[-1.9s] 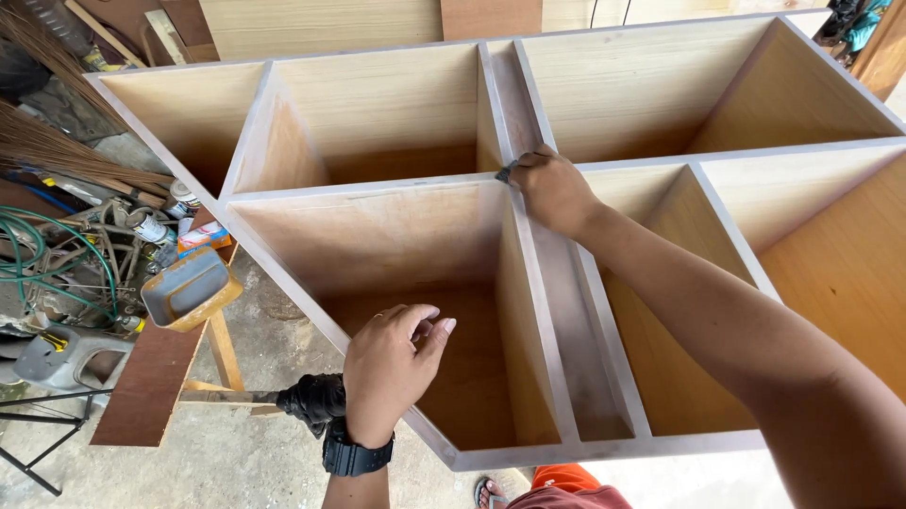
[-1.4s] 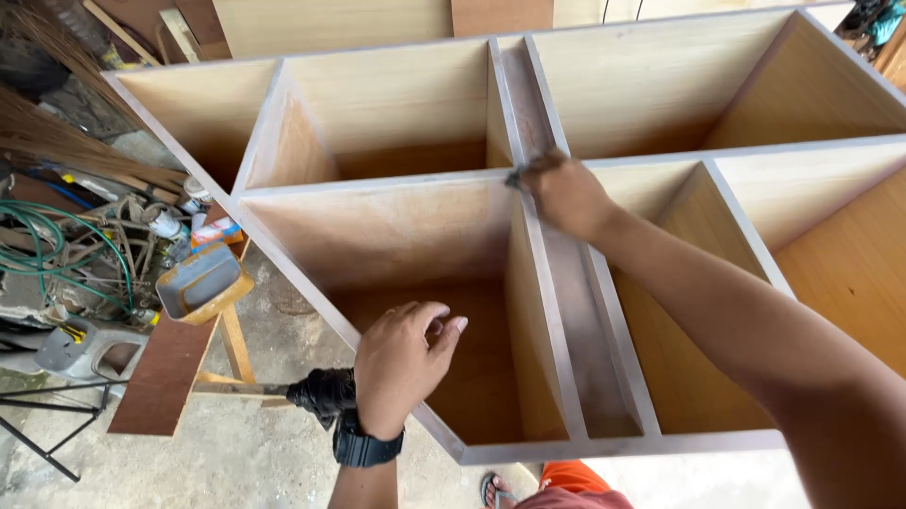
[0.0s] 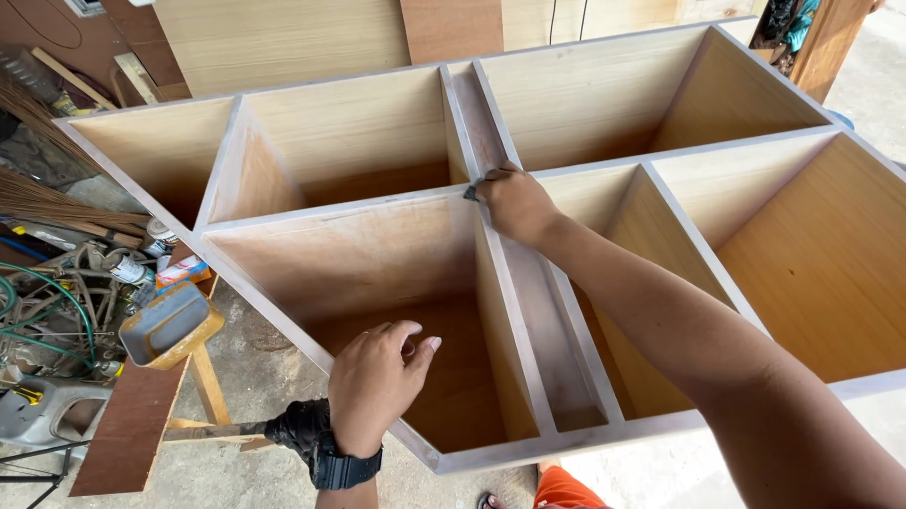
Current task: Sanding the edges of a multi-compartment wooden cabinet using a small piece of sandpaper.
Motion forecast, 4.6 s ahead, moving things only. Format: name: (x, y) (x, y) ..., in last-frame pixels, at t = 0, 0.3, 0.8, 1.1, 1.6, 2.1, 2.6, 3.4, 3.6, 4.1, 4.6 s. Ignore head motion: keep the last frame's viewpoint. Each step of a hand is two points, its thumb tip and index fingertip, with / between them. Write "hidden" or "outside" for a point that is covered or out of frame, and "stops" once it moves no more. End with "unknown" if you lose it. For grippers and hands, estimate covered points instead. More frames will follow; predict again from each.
small gray sandpaper piece: (473, 192) (495, 246) (477, 213) (478, 214) (450, 178) (487, 176) (423, 184) (506, 176) (558, 165) (398, 193) (311, 203)
left hand: (433, 342)/(416, 334) (435, 340)/(416, 329) (434, 340)/(417, 334) (433, 338)/(417, 336) (426, 325)/(413, 334) (426, 328)/(414, 327) (423, 322)/(410, 324) (426, 327)/(411, 318) (425, 327)/(413, 319) (414, 331)/(413, 320) (327, 298)/(330, 288)
right hand: (508, 201)/(476, 202) (532, 251)/(499, 255) (510, 218)/(488, 223) (509, 218)/(489, 222) (462, 180)/(458, 190) (500, 187)/(484, 185) (447, 182)/(450, 199) (523, 179)/(515, 189) (572, 171)/(572, 174) (413, 200)/(416, 206) (314, 214)/(326, 218)

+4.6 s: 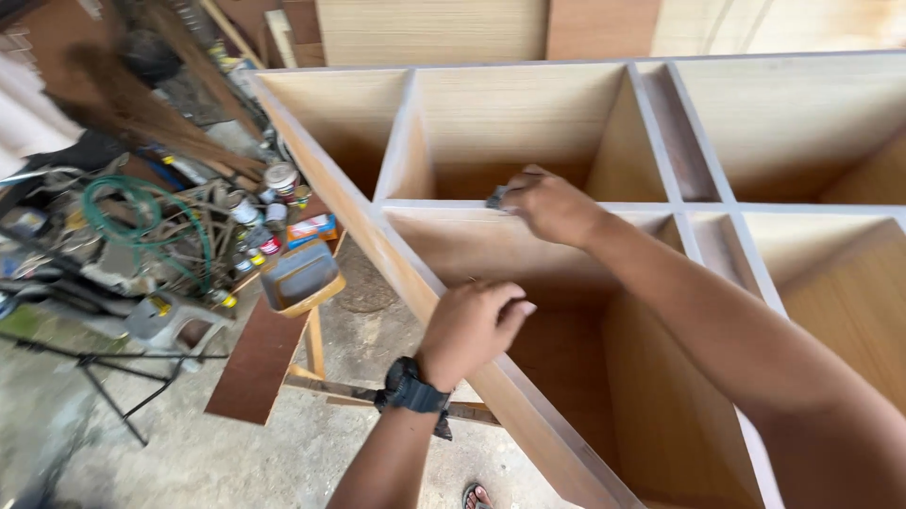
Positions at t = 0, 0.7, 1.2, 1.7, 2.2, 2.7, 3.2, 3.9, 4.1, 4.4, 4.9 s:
small gray sandpaper piece: (498, 198) (450, 194) (533, 191) (613, 195) (428, 199) (499, 196) (528, 197) (497, 198) (581, 203) (404, 203) (543, 196)
left hand: (526, 307)/(525, 295) (512, 292)/(509, 288) (509, 289)/(508, 285) (513, 291)/(508, 287) (511, 289)/(502, 286) (512, 294)/(503, 288) (518, 296)/(505, 290) (515, 293)/(502, 288) (518, 294)/(503, 289) (514, 290)/(501, 286) (513, 290)/(487, 305)
right hand: (500, 210)/(510, 216) (465, 203)/(471, 211) (542, 207)/(541, 213) (622, 209)/(625, 215) (440, 207)/(444, 214) (509, 206)/(507, 216) (541, 206)/(541, 214) (510, 207)/(508, 218) (604, 212)/(590, 219) (415, 207)/(408, 217) (567, 208)/(543, 205)

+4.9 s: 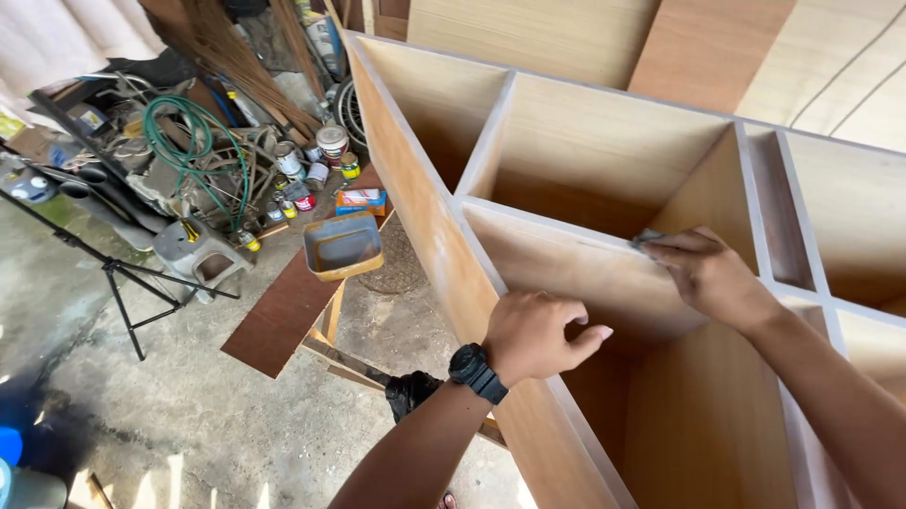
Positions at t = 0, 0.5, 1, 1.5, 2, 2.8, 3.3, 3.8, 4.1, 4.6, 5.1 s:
small gray sandpaper piece: (644, 239) (524, 208) (496, 199) (680, 245) (505, 199) (527, 206) (527, 201) (688, 242) (579, 213) (714, 251) (476, 195)
right hand: (667, 257)/(642, 248) (538, 221)/(516, 222) (499, 222)/(491, 220) (694, 262)/(676, 258) (520, 209)/(505, 218) (541, 215)/(519, 222) (542, 213)/(519, 218) (703, 260)/(678, 257) (598, 231)/(570, 231) (724, 270)/(702, 263) (480, 213)/(467, 213)

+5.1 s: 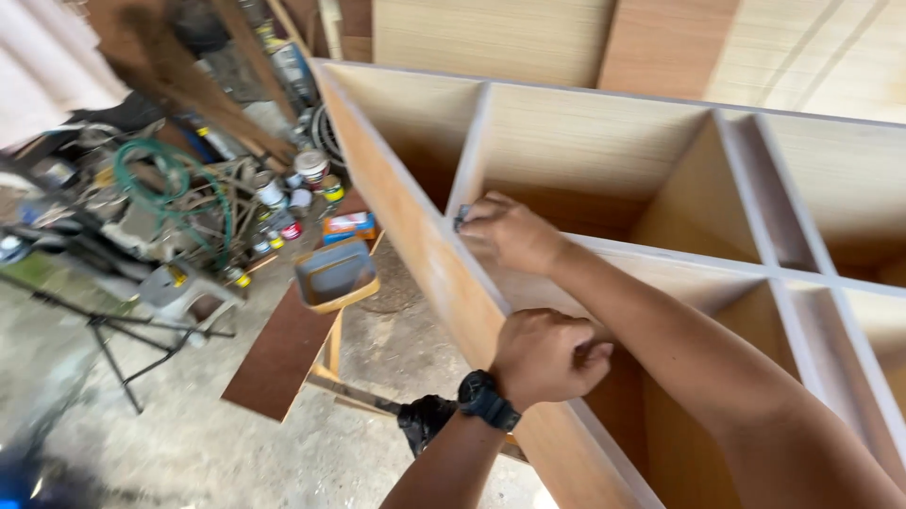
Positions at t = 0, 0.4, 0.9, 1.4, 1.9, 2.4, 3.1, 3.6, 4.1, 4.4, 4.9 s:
small gray sandpaper piece: (463, 216) (493, 216) (447, 202) (445, 194) (455, 213) (456, 199) (447, 216) (445, 208) (634, 245) (689, 252) (518, 219)
left hand: (606, 354)/(573, 356) (601, 345)/(565, 358) (589, 353)/(566, 357) (580, 354)/(568, 361) (580, 356)/(566, 363) (578, 356)/(573, 364) (572, 370)/(553, 374) (572, 363)/(561, 369) (583, 366)/(564, 366) stops
right hand: (469, 234)/(456, 236) (504, 238)/(487, 231) (456, 216)/(438, 217) (460, 224)/(439, 200) (460, 236)/(451, 219) (482, 208)/(453, 209) (458, 226)/(445, 234) (457, 224)/(437, 217) (656, 267)/(622, 259) (696, 269)/(668, 262) (522, 230)/(501, 232)

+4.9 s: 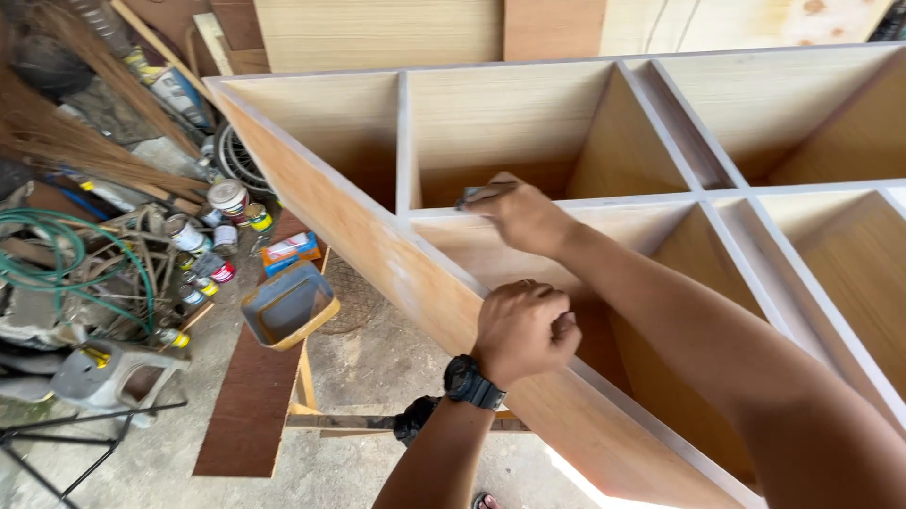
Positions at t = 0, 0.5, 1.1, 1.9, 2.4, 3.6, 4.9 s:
small gray sandpaper piece: (470, 198) (691, 194) (417, 205) (569, 193) (396, 209) (647, 417) (348, 196)
left hand: (568, 320)/(551, 327) (571, 315)/(561, 326) (480, 343)/(472, 337) (542, 340)/(532, 322) (443, 387)/(436, 369) (586, 376)/(568, 343) (320, 297)/(326, 291)
right hand: (476, 208)/(456, 215) (705, 208)/(689, 202) (434, 217)/(416, 216) (581, 207)/(564, 204) (408, 224)/(393, 217) (664, 446)/(639, 440) (360, 213)/(350, 216)

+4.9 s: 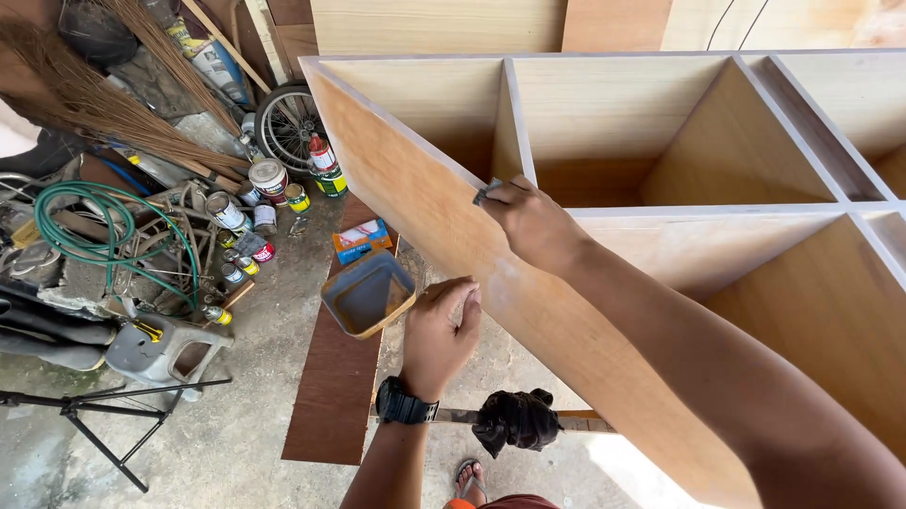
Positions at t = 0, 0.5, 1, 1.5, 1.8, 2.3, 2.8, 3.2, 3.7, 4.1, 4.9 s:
small gray sandpaper piece: (487, 191) (599, 272) outside (904, 408) (831, 386) (853, 405) (851, 403) (850, 405) (817, 398) stops
left hand: (474, 295)/(479, 289) (576, 293)/(582, 280) (728, 301)/(724, 297) (759, 301)/(702, 298) (745, 305)/(704, 299) (741, 309)/(705, 302) (744, 306)/(707, 297) (738, 303)/(703, 295) stops
right hand: (499, 209)/(486, 211) (610, 291)/(596, 293) outside/(905, 508) outside/(897, 418) (843, 403)/(821, 383) (864, 419)/(845, 397) (864, 419)/(849, 401) (864, 420)/(849, 401) (838, 417)/(820, 398) stops

